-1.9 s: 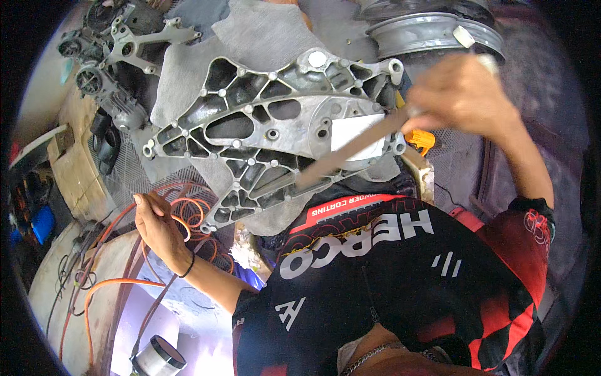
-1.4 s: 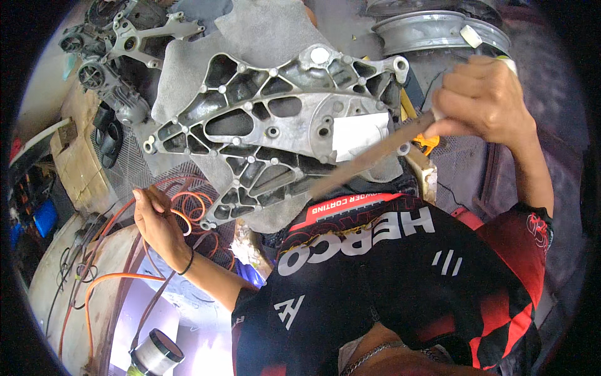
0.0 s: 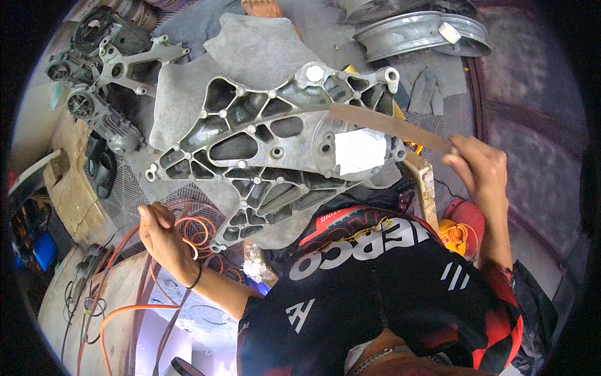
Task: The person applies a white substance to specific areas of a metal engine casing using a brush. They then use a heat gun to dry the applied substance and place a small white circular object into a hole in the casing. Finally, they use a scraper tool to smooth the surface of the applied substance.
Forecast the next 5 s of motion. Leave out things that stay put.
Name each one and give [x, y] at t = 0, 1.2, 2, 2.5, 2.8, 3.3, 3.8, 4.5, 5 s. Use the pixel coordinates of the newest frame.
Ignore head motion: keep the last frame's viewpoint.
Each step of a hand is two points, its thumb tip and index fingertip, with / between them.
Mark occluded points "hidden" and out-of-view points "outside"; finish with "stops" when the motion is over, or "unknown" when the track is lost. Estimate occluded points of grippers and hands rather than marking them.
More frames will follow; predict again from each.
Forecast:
long flat metal file: [393, 127] [376, 123] [399, 156] [374, 127] [357, 135] [383, 137] [365, 148] [370, 120] [395, 135]
left hand: [139, 207]/[160, 229] [131, 193]/[153, 216] [125, 195]/[149, 221] [131, 193]/[155, 218] [129, 212]/[155, 233] [127, 224]/[155, 244] [128, 215]/[155, 236] [127, 209]/[155, 231] [123, 225]/[154, 243]
right hand: [444, 164]/[452, 146] [428, 159]/[437, 142] [436, 181]/[442, 167] [431, 154]/[439, 135] [421, 140]/[425, 122] [443, 144]/[455, 124] [431, 150]/[441, 127] [434, 140]/[443, 118] [446, 147]/[457, 125]

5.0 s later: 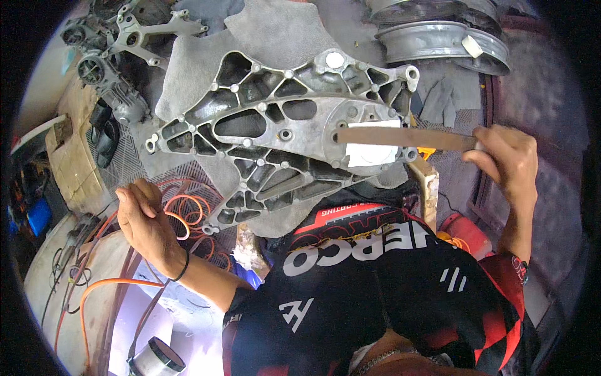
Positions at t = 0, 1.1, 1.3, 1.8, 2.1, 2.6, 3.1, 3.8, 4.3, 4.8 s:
long flat metal file: [408, 137] [359, 174] [386, 138] [380, 173] [375, 174] [367, 167] [392, 152] [471, 109] [503, 105] [492, 97]
white masking tape piece: [372, 147] [372, 147] [372, 147] [372, 147] [372, 147] [372, 147] [372, 147] [370, 141] [382, 138] [389, 136]
left hand: [117, 190]/[146, 213] [117, 194]/[149, 219] [116, 199]/[148, 223] [119, 199]/[152, 223] [126, 196]/[157, 220] [204, 184]/[202, 186] [244, 185]/[241, 185] [347, 169]/[336, 169] [410, 182]/[409, 176] [277, 132]/[250, 139]
right hand: [458, 157]/[472, 137] [425, 157]/[437, 134] [441, 146]/[454, 123] [441, 152]/[451, 126] [436, 151]/[446, 125] [432, 152]/[444, 128] [446, 150]/[458, 127] [473, 143]/[476, 126] [486, 139]/[473, 129] [481, 131]/[467, 124]

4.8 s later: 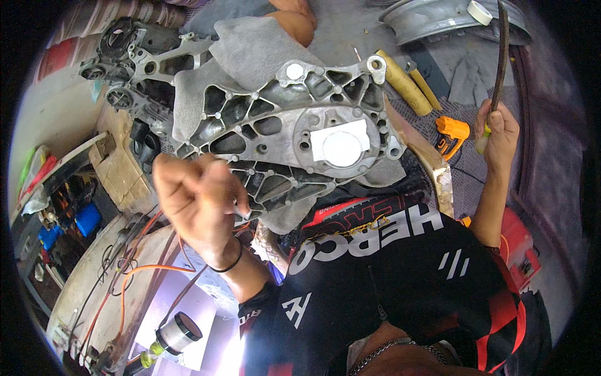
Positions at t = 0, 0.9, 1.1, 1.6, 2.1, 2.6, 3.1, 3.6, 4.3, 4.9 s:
long flat metal file: [501, 68] [494, 68] [493, 67] [488, 65] [465, 67] hidden hidden hidden hidden hidden
large ribbed aluminium casing: [277, 148] [277, 148] [277, 148] [277, 148] [277, 148] [277, 148] [277, 148] [262, 149] [249, 198] outside
white masking tape piece: [339, 142] [341, 136] [344, 135] [385, 294] [153, 215] [158, 196] [161, 188] [169, 148] hidden hidden
left hand: [222, 162]/[205, 171] [312, 148]/[309, 142] [315, 153]/[312, 147] [356, 308]/[342, 283] [161, 215]/[141, 195] [151, 217]/[165, 211] [149, 186]/[154, 179] [157, 138]/[166, 133] [155, 174]/[161, 170] [83, 261]/[97, 257]
right hand: [493, 112]/[479, 104] [486, 109]/[475, 105] [485, 110]/[475, 105] [482, 106]/[471, 103] [470, 98]/[461, 100] [413, 93]/[415, 89] [397, 31]/[373, 37] outside/[354, 8] [426, 30]/[361, 38] outside

